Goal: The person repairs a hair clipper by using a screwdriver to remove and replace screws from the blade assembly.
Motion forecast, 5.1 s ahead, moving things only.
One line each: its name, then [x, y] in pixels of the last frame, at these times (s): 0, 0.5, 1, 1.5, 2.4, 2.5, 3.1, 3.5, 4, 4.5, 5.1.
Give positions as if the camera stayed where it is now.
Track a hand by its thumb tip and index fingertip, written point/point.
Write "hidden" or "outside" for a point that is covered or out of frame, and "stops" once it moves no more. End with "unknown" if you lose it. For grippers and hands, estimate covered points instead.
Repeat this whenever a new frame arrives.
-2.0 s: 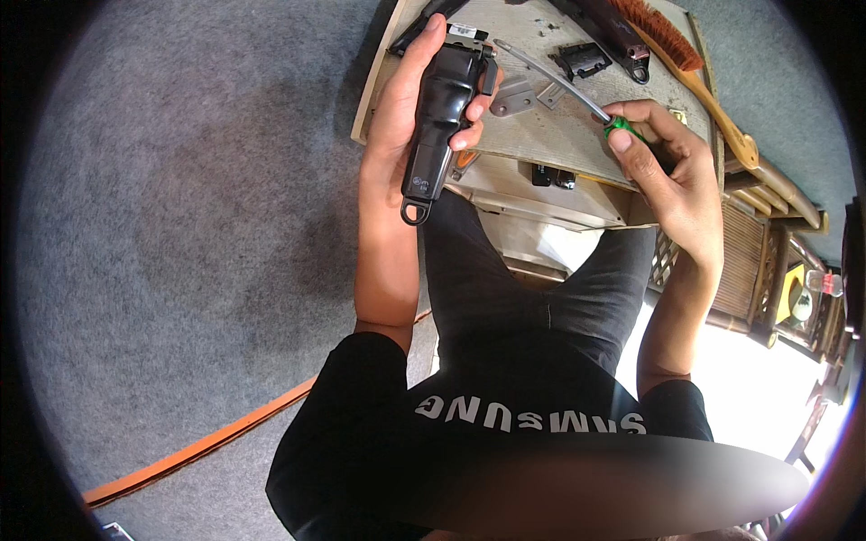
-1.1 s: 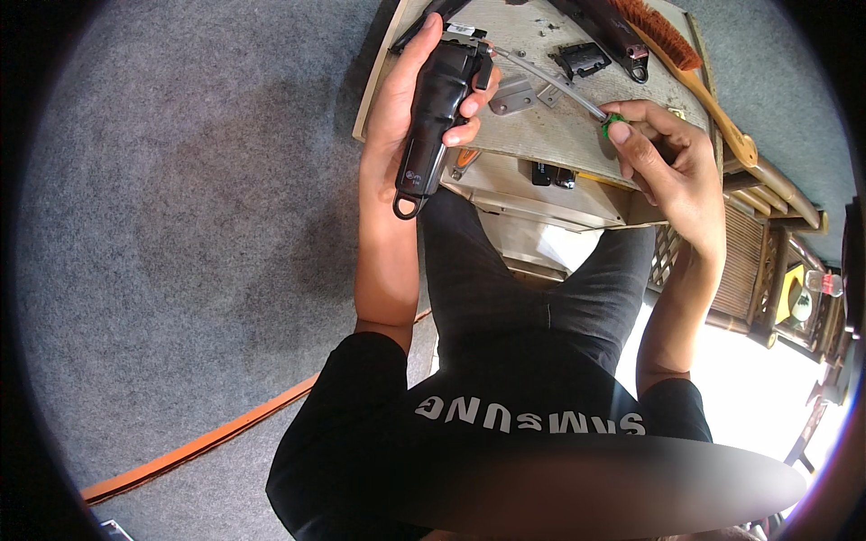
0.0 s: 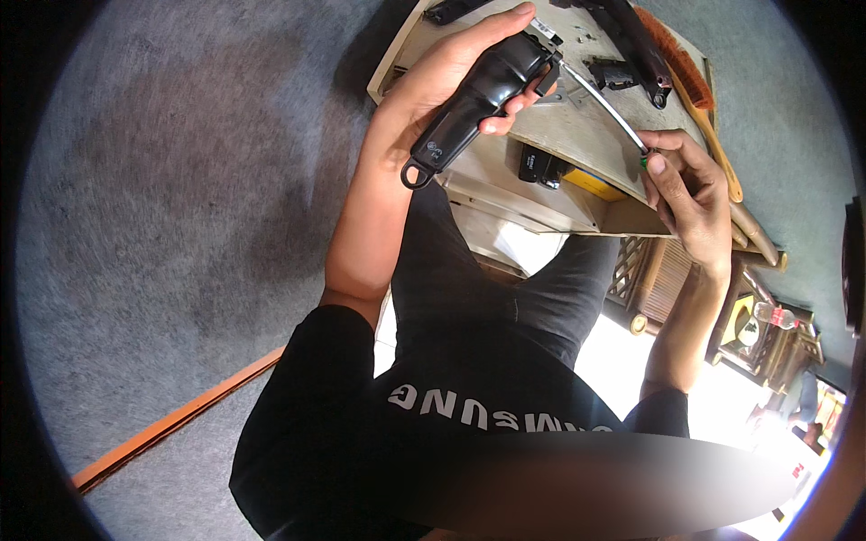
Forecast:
black hair clipper: [479, 99] [482, 96] [482, 97] [481, 101] [474, 80] [481, 82] [477, 93] [477, 96] [470, 90] stops
green-handled screwdriver: [637, 142] [639, 136] [636, 127] [634, 128] [666, 115] [665, 114] [658, 118] [656, 119] [690, 121] [719, 138] [646, 117]
left hand: [517, 7]/[540, 76] [523, 5]/[539, 67] [518, 3]/[539, 60] [521, 4]/[537, 63] outside/[509, 28] outside/[510, 32] [495, 21]/[513, 46] [501, 24]/[506, 31] [492, 21]/[501, 33] [486, 18]/[509, 44] [496, 24]/[515, 45]
right hand: [651, 159]/[634, 144] [636, 160]/[640, 133] [636, 155]/[641, 128] [631, 151]/[638, 129] [660, 134]/[668, 118] [661, 134]/[668, 118] [654, 137]/[663, 120] [652, 138]/[661, 121] [686, 134]/[690, 118] [695, 135]/[696, 141] [636, 135]/[648, 111]

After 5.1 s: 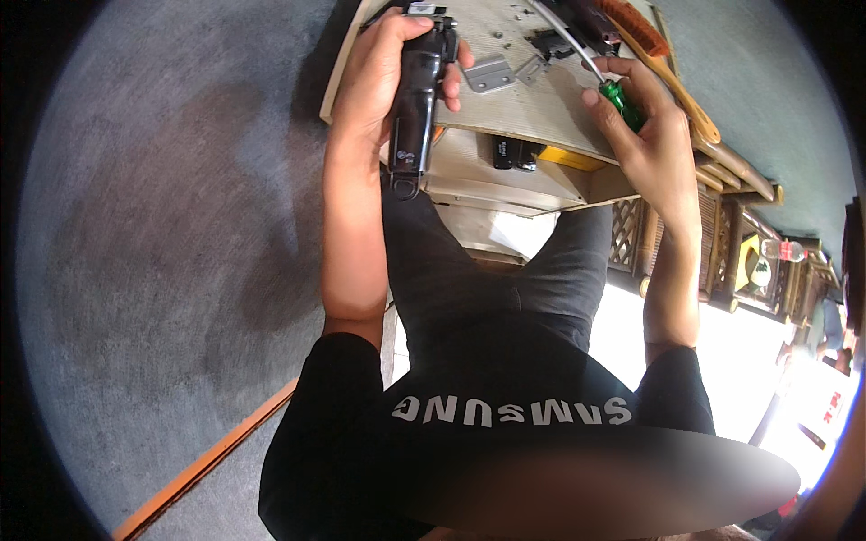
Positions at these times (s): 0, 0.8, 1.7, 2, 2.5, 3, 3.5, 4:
green-handled screwdriver: [599, 77] [578, 80] [475, 66] [527, 8] [507, 18] [518, 33] [528, 17] [525, 24]
left hand: [424, 23]/[451, 38] [433, 23]/[444, 29] [438, 25]/[454, 17] [454, 30]/[473, 24] [451, 33]/[471, 33] [463, 38]/[477, 36] [461, 37]/[481, 36] [455, 31]/[474, 38]
right hand: [593, 97]/[601, 70] [557, 108]/[561, 82] [476, 78]/[470, 52] [490, 16]/[515, 38] [473, 39]/[488, 63] [486, 53]/[499, 56] [496, 42]/[492, 57] [488, 48]/[504, 58]

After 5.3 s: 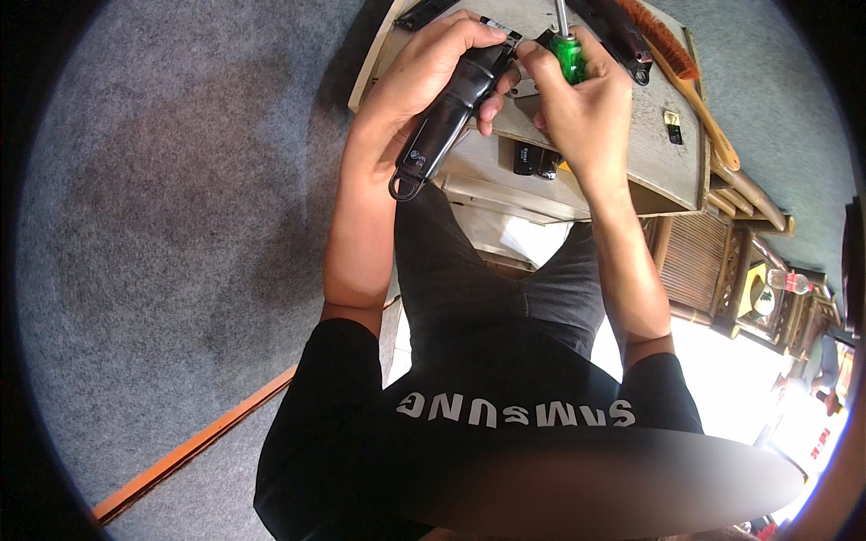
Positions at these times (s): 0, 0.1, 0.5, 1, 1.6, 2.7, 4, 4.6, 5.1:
green-handled screwdriver: [564, 32] [568, 28] [528, 65] [572, 34] [595, 107] [608, 120] [606, 122] [609, 101] [613, 123]
left hand: [501, 33]/[511, 48] [503, 34]/[513, 48] [496, 31]/[505, 49] [474, 18]/[501, 36] [464, 19]/[507, 37] [495, 35]/[526, 47] [492, 25]/[526, 48] [495, 33]/[529, 55] [500, 31]/[530, 54]
right hand: [531, 52]/[537, 63] [532, 49]/[535, 69] [503, 87]/[531, 72] [539, 45]/[550, 48] [609, 121]/[589, 102] [622, 132]/[600, 113] [620, 134]/[596, 123] [612, 139]/[580, 90] [617, 135]/[599, 111]

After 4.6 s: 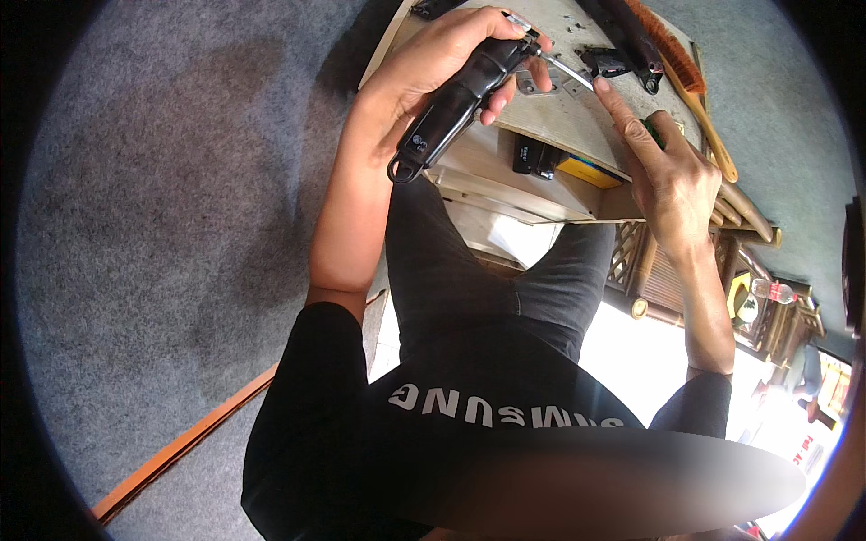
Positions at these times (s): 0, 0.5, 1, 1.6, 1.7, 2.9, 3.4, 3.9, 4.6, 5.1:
green-handled screwdriver: [625, 108] [626, 130] [628, 120] [629, 118] [629, 115] [556, 73] [566, 60] [567, 59] [562, 102] [574, 72]
left hand: [524, 30]/[550, 56] [528, 29]/[551, 54] [529, 25]/[552, 51] [529, 28]/[549, 52] [529, 28]/[549, 52] [521, 28]/[531, 65] [512, 22]/[525, 63] [525, 20]/[530, 64] [539, 48]/[547, 70] [533, 28]/[535, 81]
right hand: [623, 145]/[600, 95] [630, 142]/[612, 116] [627, 137]/[633, 91] [628, 136]/[633, 107] [629, 135]/[635, 108] [546, 69]/[559, 43] [530, 66]/[540, 48] [537, 64]/[554, 62] [567, 96]/[572, 71] [561, 83]/[557, 50]

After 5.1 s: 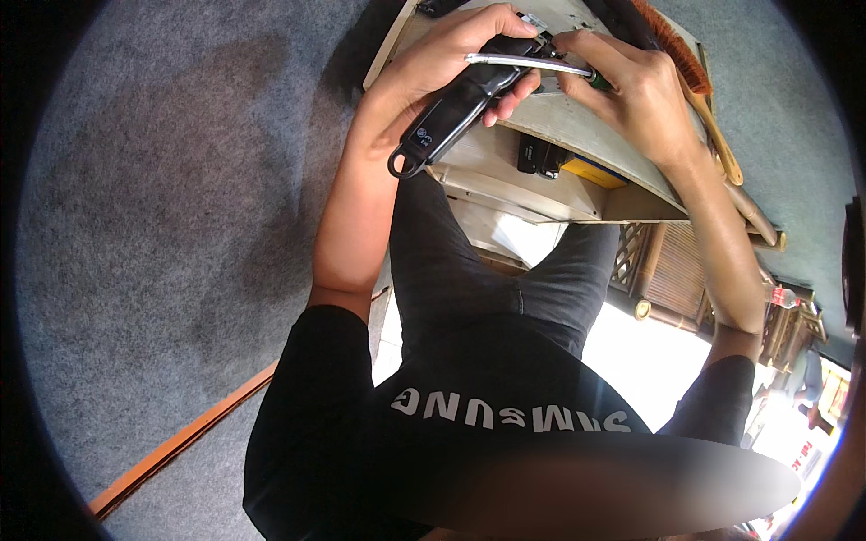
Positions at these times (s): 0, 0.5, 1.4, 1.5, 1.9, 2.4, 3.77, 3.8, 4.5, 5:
black hair clipper: [464, 97] [481, 98] [470, 87] [476, 86] [475, 84] [473, 83] [468, 81] [468, 81] [472, 81] [462, 80]
green-handled screwdriver: [576, 70] [590, 65] [639, 106] [639, 95] [632, 88] [636, 89] [635, 99] stops
left hand: [534, 26]/[537, 79] [520, 35]/[542, 58] [491, 10]/[515, 16] [494, 9]/[513, 22] [480, 1]/[518, 35] [486, 3]/[516, 33] outside/[513, 39] outside/[514, 39] outside/[517, 39] outside/[515, 18]
right hand: [563, 81]/[559, 49] [568, 71]/[571, 38] [647, 105]/[617, 98] [647, 92]/[614, 92] [638, 75]/[609, 80] [651, 76]/[614, 81] [644, 84]/[615, 89] [644, 85]/[615, 90] [642, 93]/[605, 85] [634, 93]/[613, 53]

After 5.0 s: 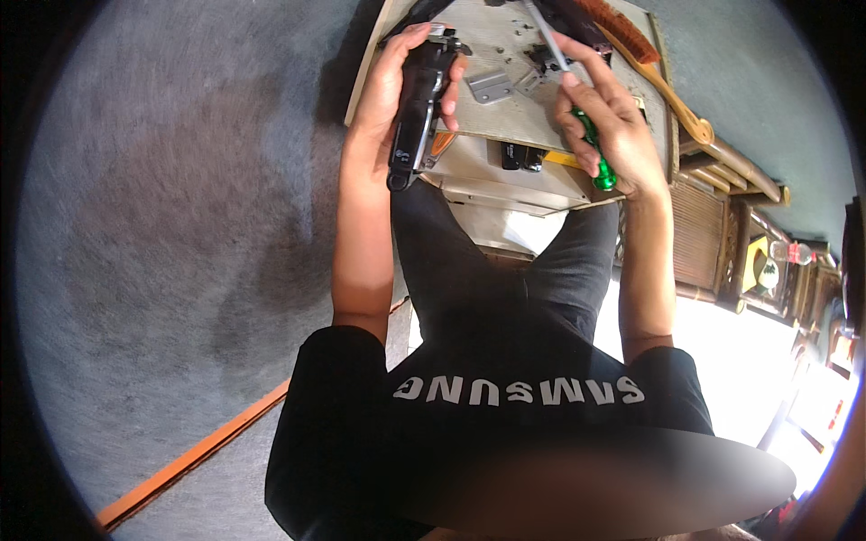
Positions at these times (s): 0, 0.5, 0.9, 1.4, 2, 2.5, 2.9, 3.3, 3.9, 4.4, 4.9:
green-handled screwdriver: [571, 92] [506, 165] [476, 175] [497, 151] [549, 90] [550, 93] [550, 94] [547, 94] [540, 97] stops
left hand: [421, 26]/[454, 41] [432, 26]/[446, 32] [422, 27]/[440, 33] [404, 27]/[435, 32] [415, 37]/[437, 32] [413, 41]/[440, 36] [409, 27]/[445, 41] [406, 30]/[446, 57] [404, 26]/[448, 50] [445, 52]/[461, 50] [410, 27]/[457, 52]
right hand: [565, 82]/[546, 49] [495, 167]/[467, 133] [462, 177]/[460, 145] [490, 149]/[478, 115] [535, 80]/[523, 74] [530, 88]/[518, 82] [527, 91]/[516, 88] [525, 93]/[515, 94] [533, 98]/[516, 88] [535, 109]/[518, 88] [532, 111]/[515, 88]

